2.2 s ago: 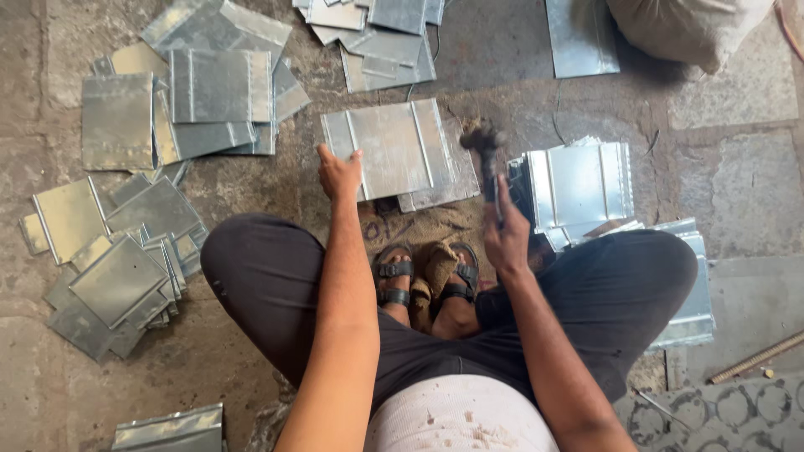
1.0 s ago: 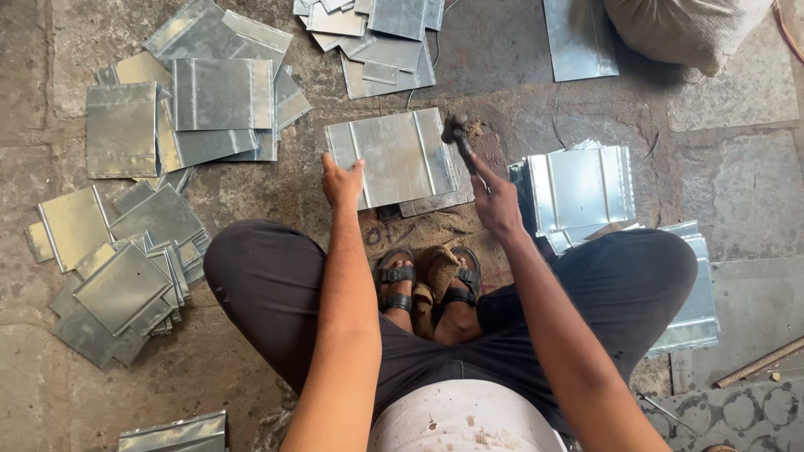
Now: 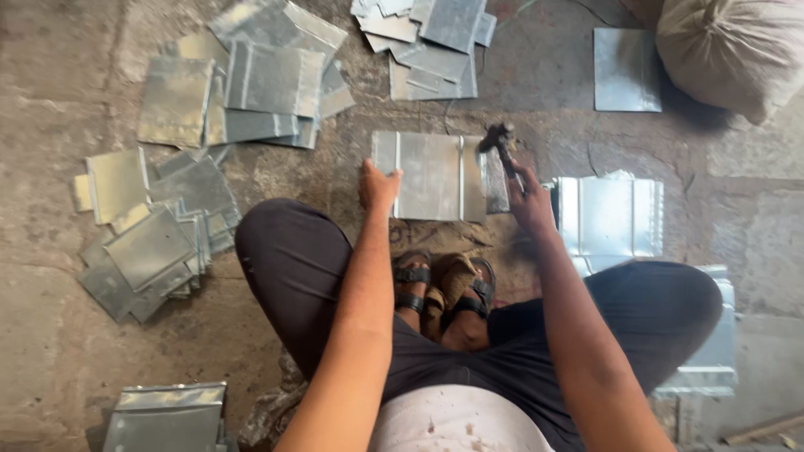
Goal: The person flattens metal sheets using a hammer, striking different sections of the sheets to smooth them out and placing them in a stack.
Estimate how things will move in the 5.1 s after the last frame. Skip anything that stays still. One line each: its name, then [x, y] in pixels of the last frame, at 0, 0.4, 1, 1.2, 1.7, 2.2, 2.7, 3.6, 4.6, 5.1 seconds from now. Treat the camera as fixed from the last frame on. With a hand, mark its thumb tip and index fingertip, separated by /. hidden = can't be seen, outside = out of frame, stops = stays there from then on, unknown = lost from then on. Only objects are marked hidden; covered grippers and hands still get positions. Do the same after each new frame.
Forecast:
hammer: [506, 159] [506, 203] [498, 215] [501, 214] [499, 209] [497, 212] [711, 356] [512, 200] [747, 270] [658, 155]
ribbed metal sheet: [427, 177] [429, 162] [435, 160] [437, 159] [437, 157] [437, 156] [438, 157] stops
left hand: [400, 172]/[368, 160] [400, 165]/[372, 164] [410, 163]/[379, 160] [415, 162]/[376, 153] [413, 160]/[381, 152] [422, 161]/[382, 154] [421, 160]/[385, 153] [419, 161]/[379, 150] [421, 162]/[386, 157] [420, 162]/[384, 155]
right hand: [509, 178]/[513, 158] [505, 227]/[512, 205] [495, 244]/[506, 219] [497, 238]/[509, 210] [509, 237]/[500, 264] [503, 236]/[498, 263] [627, 292]/[595, 264] [514, 225]/[509, 246] [682, 276]/[638, 222] [621, 223]/[585, 214]

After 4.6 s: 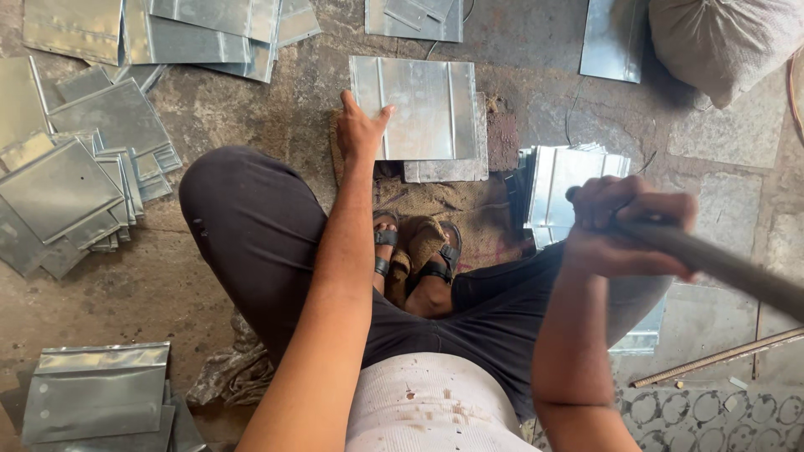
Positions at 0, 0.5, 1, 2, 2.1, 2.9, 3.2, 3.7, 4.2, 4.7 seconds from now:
hammer: [729, 266] [669, 142] [502, 143] [726, 242] [679, 234] [472, 154] [721, 134] [515, 113] [471, 137] [626, 129]
ribbed metal sheet: [413, 108] [415, 108] [415, 110] [417, 124] [416, 124] [419, 128] [419, 130] [419, 133] [414, 130] [422, 132]
left hand: [391, 107]/[351, 96] [390, 107]/[350, 93] [393, 106]/[353, 91] [390, 124]/[352, 113] [390, 124]/[351, 113] [394, 128]/[353, 111] [392, 129]/[353, 114] [393, 133]/[353, 115] [387, 129]/[349, 114] [396, 131]/[357, 112]
right hand: [669, 265]/[631, 207] [619, 208]/[580, 193] [501, 182]/[486, 201] [641, 230]/[612, 195] [582, 212]/[559, 189] [478, 187]/[473, 204] [637, 181]/[609, 169] [522, 171]/[505, 187] [496, 168]/[487, 184] [577, 162]/[560, 146]

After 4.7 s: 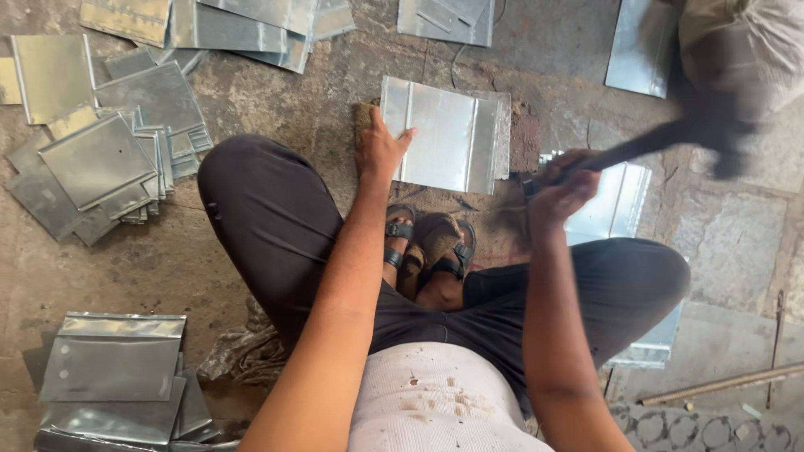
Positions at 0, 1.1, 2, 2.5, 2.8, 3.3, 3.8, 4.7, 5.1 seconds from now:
hammer: [643, 144] [552, 124] [512, 164] [486, 181] [489, 187] [537, 192] [529, 189] [512, 173] [506, 177]
ribbed metal sheet: [438, 134] [438, 137] [436, 118] [433, 114] [434, 104] [441, 101] [440, 104] [428, 92] [432, 85]
left hand: [413, 131]/[377, 110] [415, 131]/[380, 113] [409, 111]/[376, 100] [407, 110]/[373, 103] [395, 95]/[372, 97] [426, 159]/[409, 161] [431, 94]/[389, 73] [412, 90]/[381, 88] [414, 88]/[384, 87]
right hand: [592, 174]/[576, 157] [530, 170]/[514, 182] [506, 205]/[499, 219] [495, 219]/[490, 232] [496, 224]/[487, 239] [534, 213]/[514, 230] [508, 217]/[507, 234] [517, 213]/[507, 219] [509, 212]/[503, 220]

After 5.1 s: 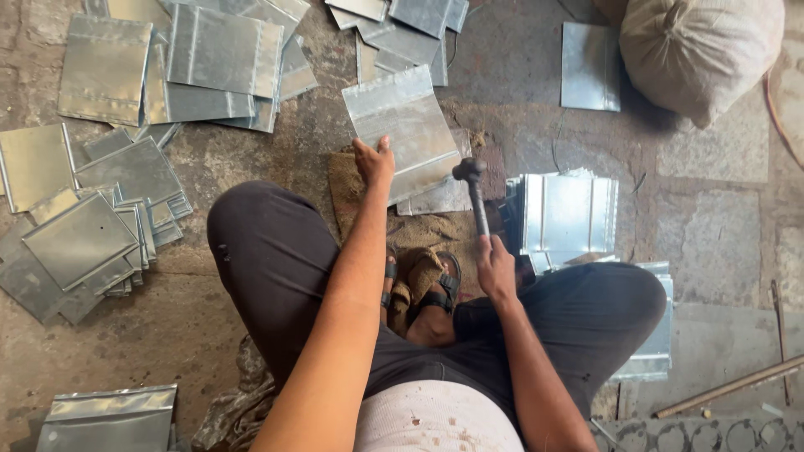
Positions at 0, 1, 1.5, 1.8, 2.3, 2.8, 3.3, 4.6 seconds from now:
hammer: [477, 203] [460, 208] [469, 216] [457, 206] [426, 220] [483, 200] [476, 200] [492, 205]
ribbed metal sheet: [402, 134] [407, 133] [415, 133] [414, 132] [412, 131] [411, 137] [407, 137] [410, 165]
left hand: [387, 139]/[360, 142] [387, 136]/[363, 139] [391, 138]/[368, 137] [390, 137]/[369, 137] [386, 133]/[365, 132] [387, 143]/[372, 140] [383, 142]/[362, 142] [381, 159]/[336, 130]
right hand: [485, 235]/[483, 244] [469, 250]/[465, 263] [468, 253]/[463, 267] [462, 253]/[460, 268] [447, 254]/[450, 261] [488, 245]/[484, 260] [486, 234]/[484, 247] [483, 235]/[481, 248]

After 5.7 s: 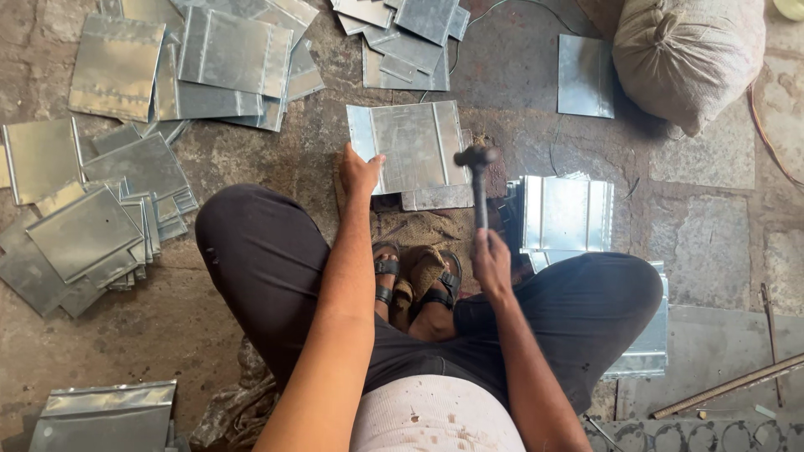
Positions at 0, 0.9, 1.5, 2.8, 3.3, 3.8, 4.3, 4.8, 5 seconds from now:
hammer: [480, 195] [659, 182] [562, 144] [533, 136] [479, 176] [555, 195] [703, 206] [532, 140] [705, 227]
ribbed metal sheet: [406, 147] [405, 144] [404, 147] [403, 145] [404, 150] [405, 154] [409, 163] stops
left hand: [383, 157]/[356, 147] [380, 154]/[347, 140] [379, 155]/[347, 141] [376, 157]/[348, 143] [378, 157]/[351, 143] [377, 164]/[344, 149] [380, 170]/[351, 152] stops
right hand: [481, 228]/[472, 244] [605, 237]/[575, 230] [547, 214]/[524, 218] [529, 203]/[507, 216] [481, 208]/[471, 225] [515, 212]/[505, 207] [635, 230]/[608, 205] [522, 203]/[509, 215] [631, 235]/[609, 205]

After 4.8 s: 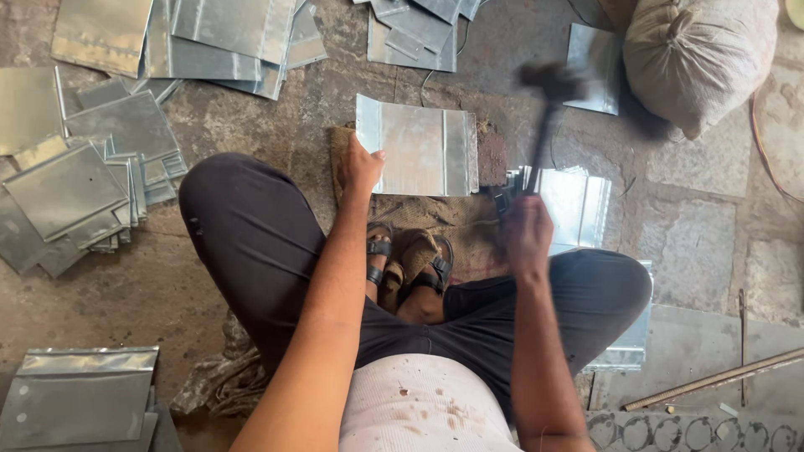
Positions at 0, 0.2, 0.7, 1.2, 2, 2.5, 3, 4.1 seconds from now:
hammer: [544, 132] [716, 232] [559, 122] [460, 158] [490, 137] [510, 159] [626, 121] [536, 121]
ribbed metal sheet: [412, 148] [414, 152] [414, 150] [406, 147] [416, 155] [419, 159] [426, 170] [436, 137]
left hand: [383, 154]/[357, 136] [383, 156]/[358, 139] [385, 159]/[358, 144] [378, 153]/[353, 142] [381, 163]/[353, 147] [386, 167]/[356, 149] [397, 171]/[362, 152] [410, 138]/[374, 105]
right hand: [529, 196]/[514, 207] [640, 236]/[620, 204] [544, 190]/[520, 199] [468, 194]/[468, 202] [496, 190]/[483, 198] [494, 193]/[483, 192] [595, 178]/[564, 176] [516, 162]/[512, 151]

